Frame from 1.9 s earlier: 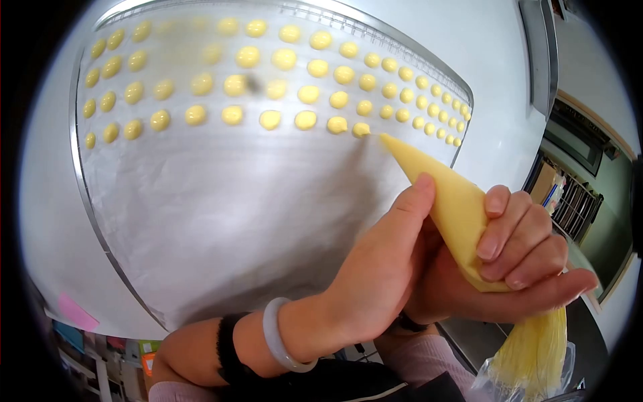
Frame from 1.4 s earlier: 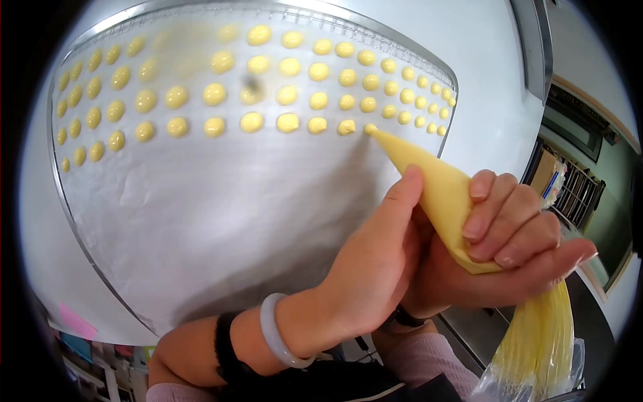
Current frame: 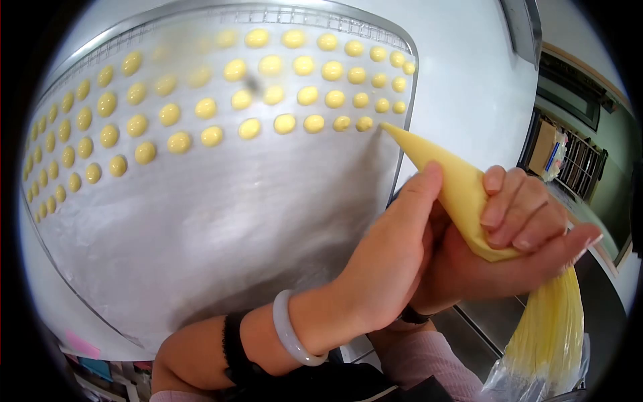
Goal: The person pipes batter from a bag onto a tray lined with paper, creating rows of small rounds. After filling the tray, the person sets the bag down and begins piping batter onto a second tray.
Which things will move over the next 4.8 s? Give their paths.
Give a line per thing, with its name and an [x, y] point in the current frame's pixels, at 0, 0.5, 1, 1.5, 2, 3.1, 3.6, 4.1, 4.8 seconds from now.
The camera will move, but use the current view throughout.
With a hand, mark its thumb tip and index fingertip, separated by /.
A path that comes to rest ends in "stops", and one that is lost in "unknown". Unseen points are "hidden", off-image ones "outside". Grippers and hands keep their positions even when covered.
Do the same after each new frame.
piping bag of yellow batter: [468, 201] [512, 212] hidden hidden hidden [59, 310] [76, 328] [112, 303] [188, 294]
left hand: [436, 159]/[475, 164] [484, 166]/[510, 176] [55, 323]/[66, 274] [38, 271]/[33, 237] unknown
right hand: [596, 237]/[527, 255] [581, 303]/[600, 189] unknown

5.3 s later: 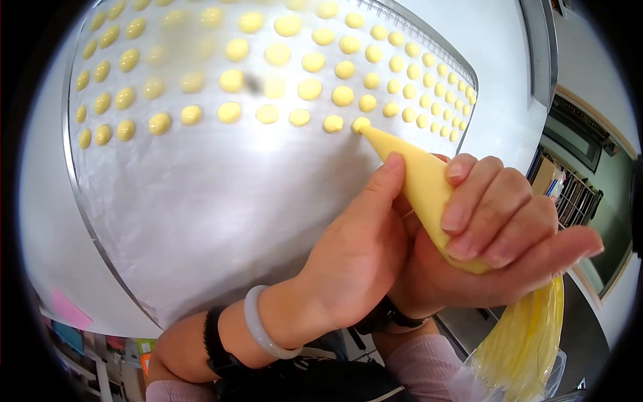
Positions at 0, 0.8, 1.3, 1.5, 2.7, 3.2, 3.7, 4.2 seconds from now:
piping bag of yellow batter: [430, 196] [474, 202] [480, 199] [490, 200] [505, 197] [541, 231] [109, 322] [66, 268]
left hand: [387, 149]/[444, 149] [439, 159]/[476, 167] [454, 166]/[483, 173] [462, 166]/[489, 177] [484, 168]/[502, 179] [530, 198]/[538, 200] [99, 258]/[143, 212] [64, 217]/[73, 181]
right hand: [590, 251]/[497, 269] [580, 232]/[518, 249] [576, 226]/[524, 239] [576, 225]/[527, 240] [573, 214]/[537, 229] [593, 269]/[587, 224] unknown

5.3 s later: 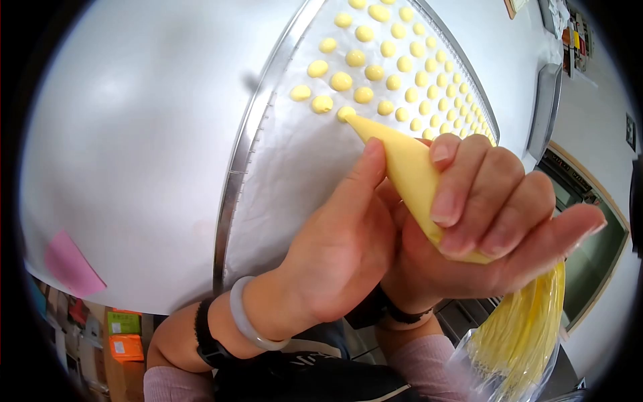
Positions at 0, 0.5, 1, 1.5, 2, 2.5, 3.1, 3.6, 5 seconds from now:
piping bag of yellow batter: [417, 183] [454, 200] [457, 193] [469, 201] [478, 209] [479, 206] [485, 211] [488, 213] [493, 218]
left hand: [368, 141]/[435, 140] [401, 151]/[459, 154] unknown
right hand: [591, 217]/[497, 262] [585, 227]/[512, 268] [570, 211]/[512, 243] [568, 220]/[515, 246] [562, 228]/[516, 245] [555, 224]/[514, 240] [550, 227]/[515, 239] [545, 229]/[515, 239] [541, 231]/[515, 238]

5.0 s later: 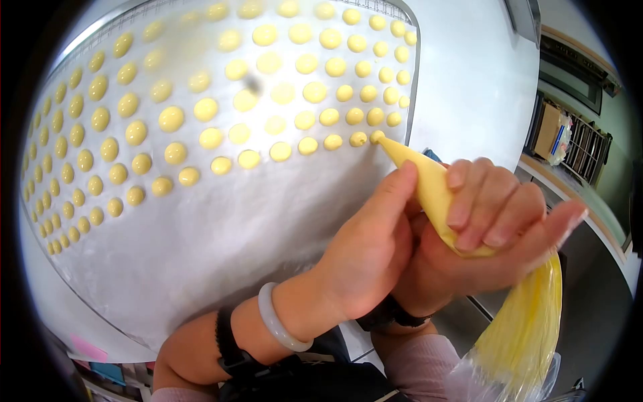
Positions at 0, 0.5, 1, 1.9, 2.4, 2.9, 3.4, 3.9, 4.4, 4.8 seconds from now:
piping bag of yellow batter: [438, 199] [496, 258] [77, 364] [71, 352] [74, 345] [86, 331] [102, 323] [135, 340] [171, 311] [213, 301]
left hand: [406, 161]/[450, 168] [436, 192]/[479, 198] [66, 334]/[62, 326] [62, 309]/[54, 302] [66, 301]/[63, 289] [78, 291]/[79, 284] [95, 280]/[102, 274] [115, 276]/[140, 274] [150, 256]/[196, 248] [190, 247]/[249, 234]
right hand: [580, 213]/[505, 245] [578, 335]/[580, 240] unknown

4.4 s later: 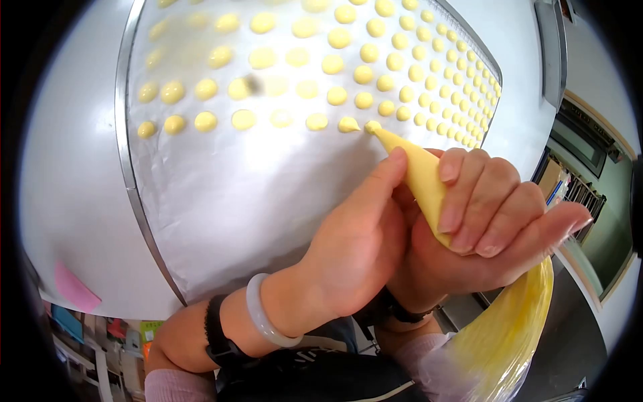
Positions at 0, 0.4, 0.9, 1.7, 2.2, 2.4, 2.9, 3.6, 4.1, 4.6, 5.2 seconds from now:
piping bag of yellow batter: [428, 189] [445, 192] [477, 198] [495, 196] [493, 191] [501, 194] [502, 190] [333, 297] [140, 248] [166, 252] [205, 248]
left hand: [393, 147]/[444, 154] [418, 156]/[458, 160] [448, 162]/[476, 168] [475, 169]/[495, 177] [480, 167]/[496, 176] [486, 173]/[500, 181] [490, 171]/[502, 178] [291, 235]/[380, 216] [134, 201]/[169, 173] [155, 202]/[208, 176] [187, 192]/[242, 174]
right hand: [579, 225]/[492, 256] [571, 220]/[500, 244] [571, 218]/[517, 242] [566, 210]/[526, 230] [558, 199]/[525, 219] [561, 203]/[529, 221] [558, 195]/[531, 212] [589, 343]/outside unknown

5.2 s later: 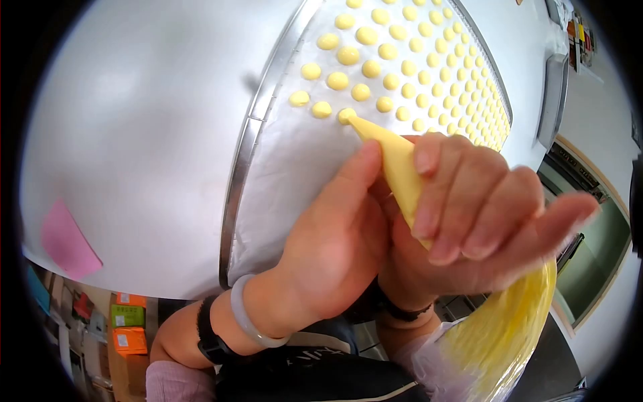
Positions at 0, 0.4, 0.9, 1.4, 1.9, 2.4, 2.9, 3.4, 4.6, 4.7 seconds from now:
piping bag of yellow batter: [405, 181] [430, 188] [460, 198] [463, 189] [474, 200] [480, 204] [478, 204] [501, 216] [492, 206] [494, 206]
left hand: [364, 138]/[425, 140] [396, 148]/[445, 160] [429, 159]/[470, 170] [442, 164]/[472, 176] [451, 170]/[479, 182] [463, 172]/[486, 187] [462, 179]/[481, 188] [483, 191]/[493, 192] [480, 187]/[492, 197] [481, 189]/[494, 198]
right hand: [577, 207]/[481, 254] [567, 211]/[493, 251] [567, 214]/[510, 250] [555, 204]/[505, 228] [556, 215]/[509, 235] [556, 218]/[513, 237] [549, 213]/[511, 229] [539, 239]/[523, 210] [542, 228]/[510, 233] [542, 227]/[511, 231]

